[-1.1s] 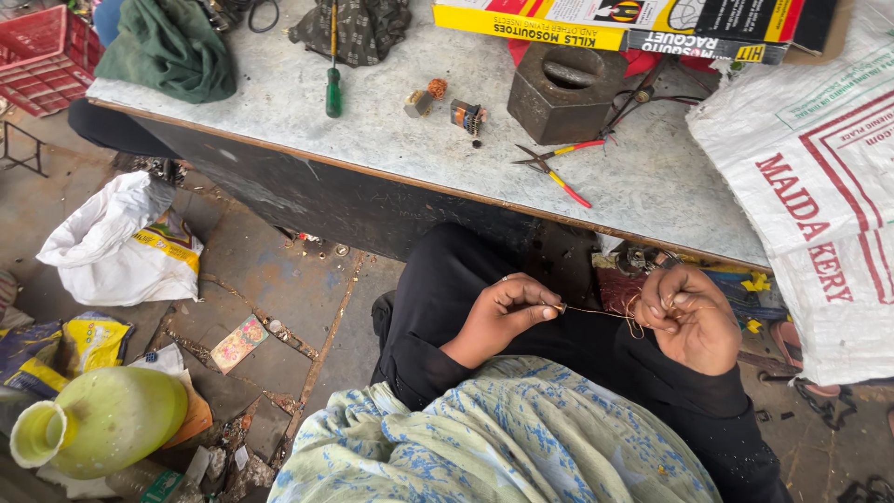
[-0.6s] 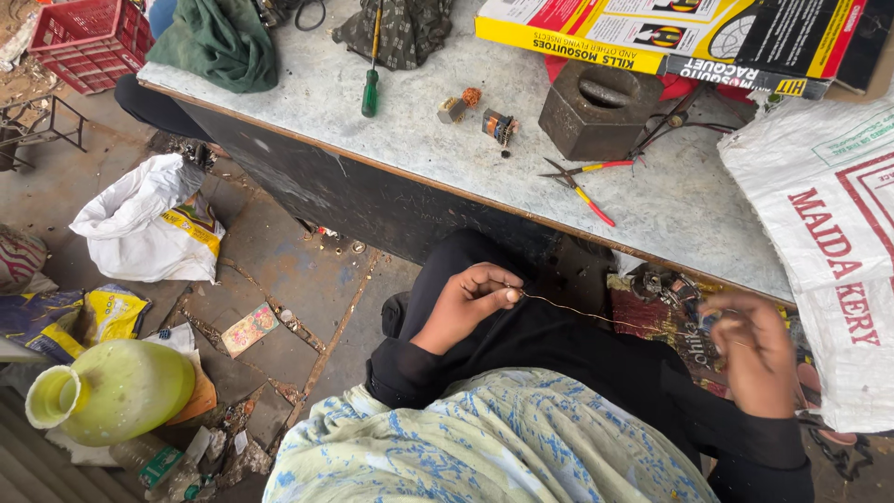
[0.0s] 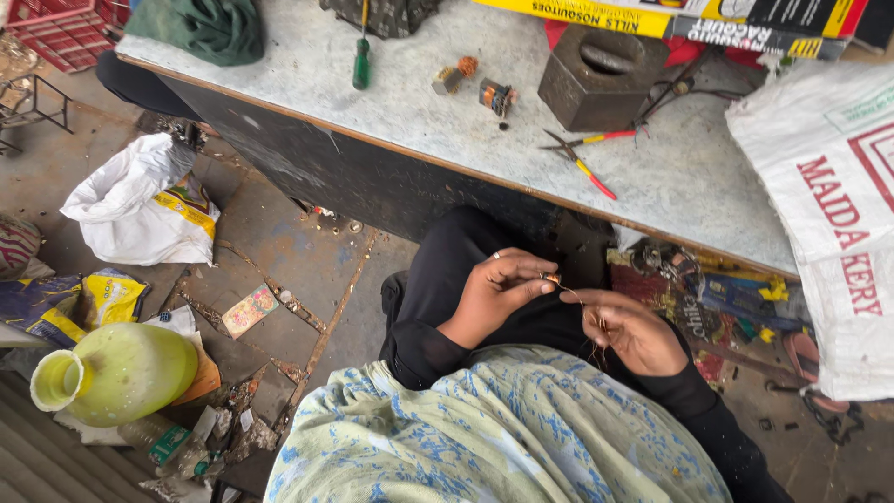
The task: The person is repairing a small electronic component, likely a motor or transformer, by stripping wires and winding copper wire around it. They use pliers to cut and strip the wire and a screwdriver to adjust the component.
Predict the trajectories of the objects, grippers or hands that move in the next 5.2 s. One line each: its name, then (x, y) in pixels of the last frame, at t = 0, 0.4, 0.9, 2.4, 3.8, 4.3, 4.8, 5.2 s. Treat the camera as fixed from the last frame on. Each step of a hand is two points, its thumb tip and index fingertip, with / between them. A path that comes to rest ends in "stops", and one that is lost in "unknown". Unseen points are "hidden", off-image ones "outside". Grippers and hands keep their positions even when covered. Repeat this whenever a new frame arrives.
small copper-wound coil component: (552, 278) (523, 259) (448, 229) (433, 227) (537, 284) (551, 313) (533, 263) (541, 309)
thin copper wire strand: (590, 316) (608, 289) (583, 245) (505, 208) (584, 291) (604, 306) (587, 307) (621, 321)
left hand: (545, 286)/(550, 273) (514, 265)/(518, 254) (443, 232)/(442, 219) (430, 238)/(428, 223) (526, 292)/(532, 278) (532, 310)/(540, 301) (526, 274)/(528, 259) (532, 312)/(541, 301)
right hand: (605, 310)/(571, 301) (657, 308)/(639, 317) (813, 302)/(794, 304) (804, 275)/(809, 273) (608, 309)/(606, 295) (636, 313)/(632, 298) (620, 338)/(616, 320) (663, 334)/(661, 317)

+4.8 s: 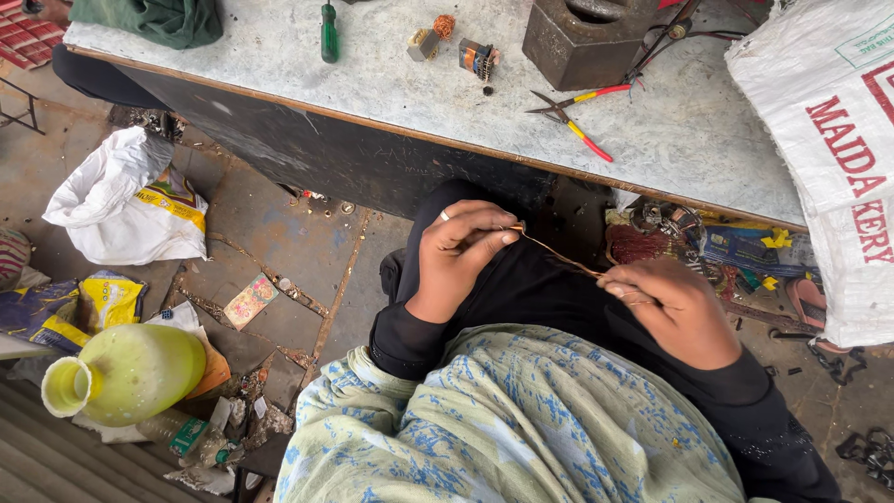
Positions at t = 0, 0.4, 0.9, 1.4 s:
small copper-wound coil component: (518, 226) (531, 274) (507, 228) (533, 308)
thin copper wire strand: (580, 265) (616, 276) (584, 270) (631, 289)
left hand: (512, 239)/(512, 223) (522, 279)/(530, 266) (502, 237)/(504, 222) (516, 300)/(524, 291)
right hand: (617, 293)/(612, 275) (661, 284)/(658, 267) (634, 303)/(626, 286) (699, 288)/(690, 273)

